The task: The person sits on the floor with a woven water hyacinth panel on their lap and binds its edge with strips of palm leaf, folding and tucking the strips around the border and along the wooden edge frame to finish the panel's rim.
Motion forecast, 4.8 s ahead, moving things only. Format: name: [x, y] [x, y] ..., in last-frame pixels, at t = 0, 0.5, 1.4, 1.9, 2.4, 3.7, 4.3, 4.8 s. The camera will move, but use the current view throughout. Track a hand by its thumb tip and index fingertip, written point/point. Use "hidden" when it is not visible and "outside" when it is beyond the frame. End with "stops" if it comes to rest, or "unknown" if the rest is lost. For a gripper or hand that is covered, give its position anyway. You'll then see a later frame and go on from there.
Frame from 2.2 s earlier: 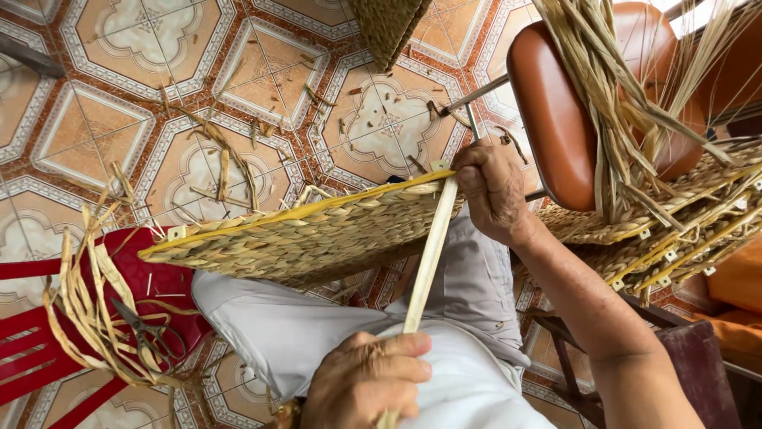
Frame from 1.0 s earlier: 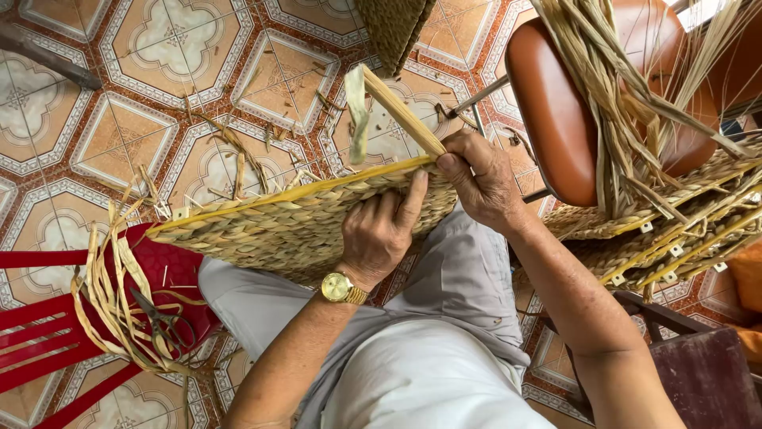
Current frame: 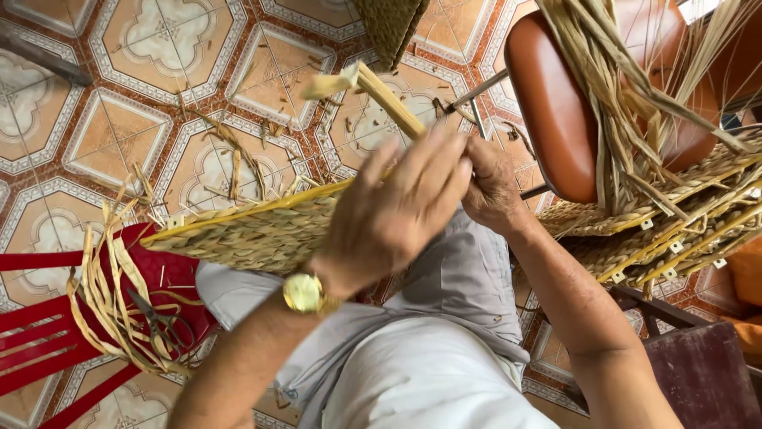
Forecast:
woven panel with yellow rim: [292, 232] [349, 232] [363, 223] [298, 221] [299, 224] [307, 220] [315, 216] [305, 220]
pale palm leaf strip: [367, 81] [430, 163] [321, 76] [309, 188] [313, 194] [428, 167] [448, 156] [419, 191]
left hand: [447, 184]/[461, 156] [426, 149]/[405, 155] [441, 108]/[427, 119] [402, 191]/[408, 170] [415, 198]/[416, 184] [411, 182]/[411, 163] [469, 194]/[457, 187] [425, 202]/[413, 197]
right hand: [444, 165]/[446, 162] [431, 180]/[441, 163] [440, 171]/[438, 163] [445, 164]/[435, 157] [455, 153]/[439, 153] [445, 158]/[437, 154] [439, 164]/[437, 149] [425, 169]/[427, 148]

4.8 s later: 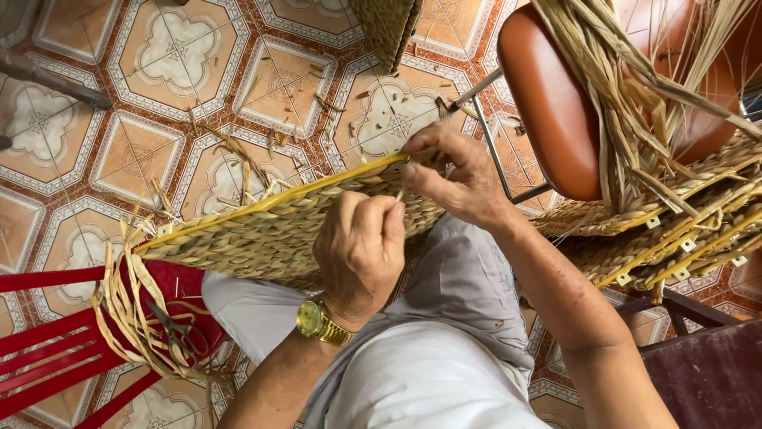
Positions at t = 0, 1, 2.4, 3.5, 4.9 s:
woven panel with yellow rim: [292, 229] [329, 229] [327, 212] [322, 216] [324, 220]
pale palm leaf strip: [400, 195] [406, 155] [417, 154] [422, 155] [409, 148]
left hand: [407, 206]/[394, 202] [400, 137]/[376, 133] [412, 156]/[394, 134] [408, 153]/[387, 131] [392, 131]/[383, 134]
right hand: [410, 172]/[411, 151] [428, 176]/[432, 161] [431, 172]/[432, 161] [434, 175]/[436, 166] [436, 176]/[438, 166]

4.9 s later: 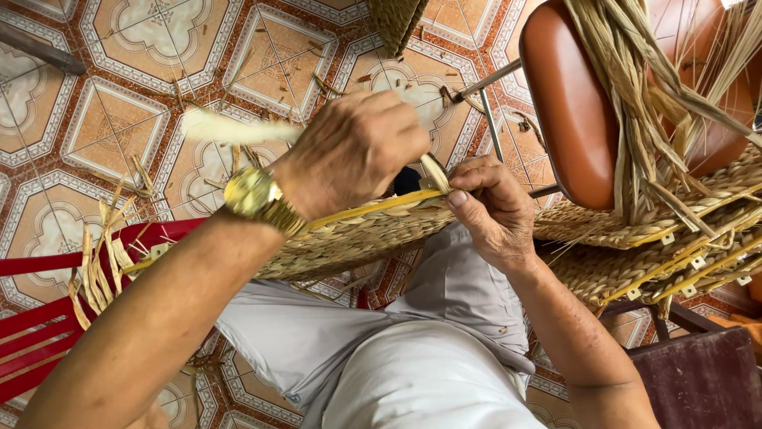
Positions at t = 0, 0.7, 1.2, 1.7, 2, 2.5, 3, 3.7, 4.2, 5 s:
woven panel with yellow rim: [333, 238] [330, 239] [327, 229] [340, 216] [349, 216] [342, 199] [356, 211] [297, 229] [297, 240] [315, 238]
pale palm leaf strip: [431, 170] [419, 188] [421, 192] [448, 192] [465, 93] [554, 102] [579, 129] [397, 237] [416, 211] [426, 235]
left hand: [413, 151]/[404, 153] [401, 179]/[406, 182] [399, 188]/[387, 193] [416, 189]/[412, 185] [456, 168]/[460, 159] [431, 126]/[448, 121] [483, 159]/[464, 144] [432, 231]/[423, 211] [410, 242]/[413, 231] [417, 271]/[426, 254]
right hand: [454, 198]/[458, 187] [445, 206]/[454, 187] [448, 196]/[453, 188] [486, 167]/[475, 153] [480, 171]/[452, 174] [508, 124]/[502, 130] [500, 128]/[502, 133] [450, 166]/[452, 151] [447, 176]/[444, 156] [462, 185]/[466, 157]

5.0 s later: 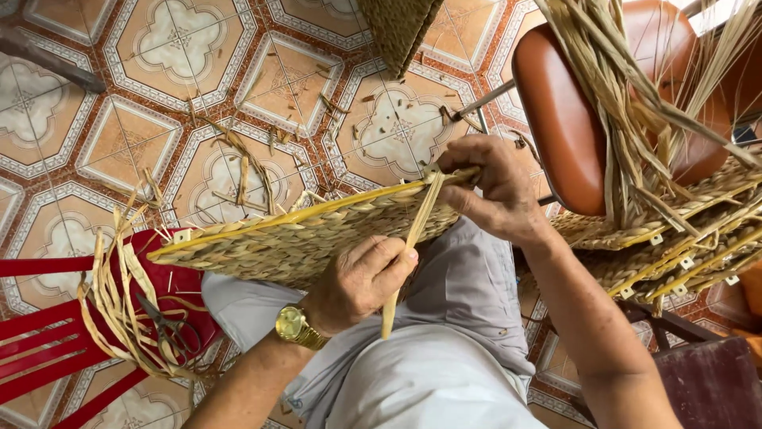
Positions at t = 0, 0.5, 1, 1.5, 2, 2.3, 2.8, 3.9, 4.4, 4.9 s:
woven panel with yellow rim: [310, 238] [290, 235] [344, 239] [348, 245] [340, 249] [341, 245] [287, 238] [310, 244] [308, 235] [305, 232]
pale palm leaf strip: [414, 236] [393, 207] [363, 192] [396, 150] [392, 146] [390, 141] [419, 171] [419, 196] [427, 200] [428, 208]
left hand: [405, 271]/[413, 253] [378, 257]/[369, 246] [319, 220]/[314, 208] [389, 133]/[388, 124] [393, 121]/[390, 118] [394, 114]/[390, 112] [399, 173]/[390, 145] [430, 226]/[435, 225] [428, 223]/[437, 233] [429, 234]/[437, 245]
right hand: [448, 190]/[451, 164] [421, 186]/[417, 163] [413, 183]/[409, 164] [416, 171]/[419, 158] [415, 171]/[420, 155] [413, 171]/[420, 153] [434, 179]/[432, 160] [439, 182]/[435, 162] [441, 175]/[448, 149] [428, 190]/[436, 179]

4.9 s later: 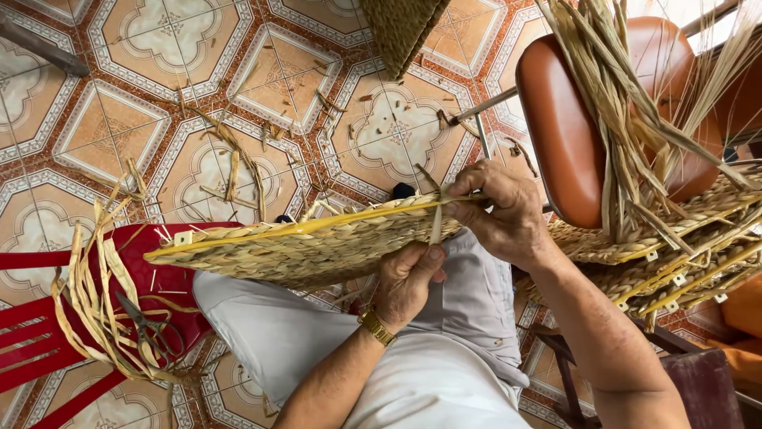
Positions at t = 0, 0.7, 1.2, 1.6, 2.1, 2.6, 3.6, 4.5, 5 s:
woven panel with yellow rim: [316, 247] [329, 246] [346, 257] [355, 264] [362, 268] [307, 261] [279, 255] [346, 263] [340, 264]
pale palm leaf strip: [437, 224] [423, 162] [430, 167] [451, 169] [447, 184] [430, 167] [396, 156] [428, 172] [426, 173]
left hand: [438, 250]/[444, 261] [373, 362]/[393, 380] [415, 134]/[416, 115] [447, 150]/[441, 149] [438, 175]/[431, 169] [422, 220]/[425, 232] [430, 238]/[435, 206] [417, 147]/[415, 148] [413, 151]/[410, 152]
right hand: [443, 210]/[452, 199] [440, 207]/[452, 195] [431, 207]/[445, 186] [432, 201]/[434, 183] [437, 204]/[438, 185] [434, 193]/[444, 184] [434, 198]/[433, 187] [419, 196]/[425, 188] [420, 199]/[424, 188]

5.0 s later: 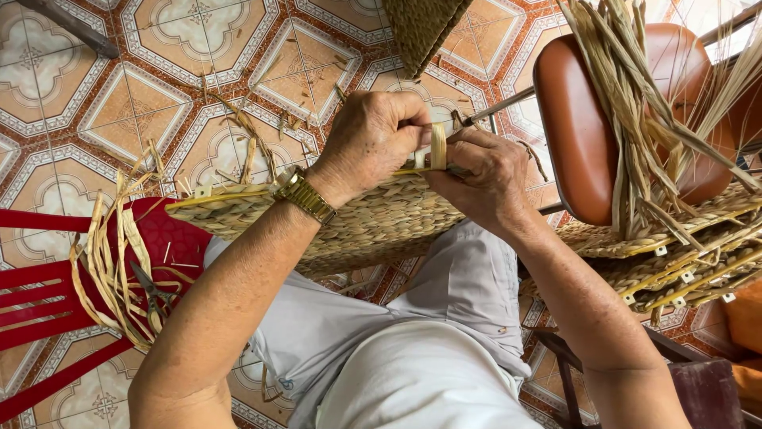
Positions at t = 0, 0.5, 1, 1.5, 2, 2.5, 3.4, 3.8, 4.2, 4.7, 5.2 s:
woven panel with yellow rim: [351, 230] [352, 228] [356, 229] [367, 235] [311, 226] [323, 229] [345, 235] [358, 231] [359, 229] [295, 218] [309, 221]
pale palm leaf strip: [438, 144] [432, 140] [438, 145] [437, 149] [429, 166] [425, 209] [425, 86] [438, 150] [440, 159] [425, 160] [411, 188]
left hand: [428, 122]/[425, 123] [421, 114]/[418, 118] [428, 122]/[425, 122] [420, 161]/[421, 145] [422, 221]/[428, 217] [415, 257]/[415, 259] [437, 143]/[448, 121] [436, 137]/[428, 137] [438, 154]/[423, 149] [404, 188]/[411, 159] [396, 233]/[399, 233]
right hand: [430, 173]/[436, 161] [432, 173]/[439, 163] [430, 176]/[444, 166] [437, 172]/[435, 171] [437, 155]/[451, 165] [453, 182]/[456, 175] [428, 181]/[439, 171] [427, 179]/[441, 170] [426, 179]/[443, 167] [433, 164]/[445, 164] [431, 170]/[444, 166]

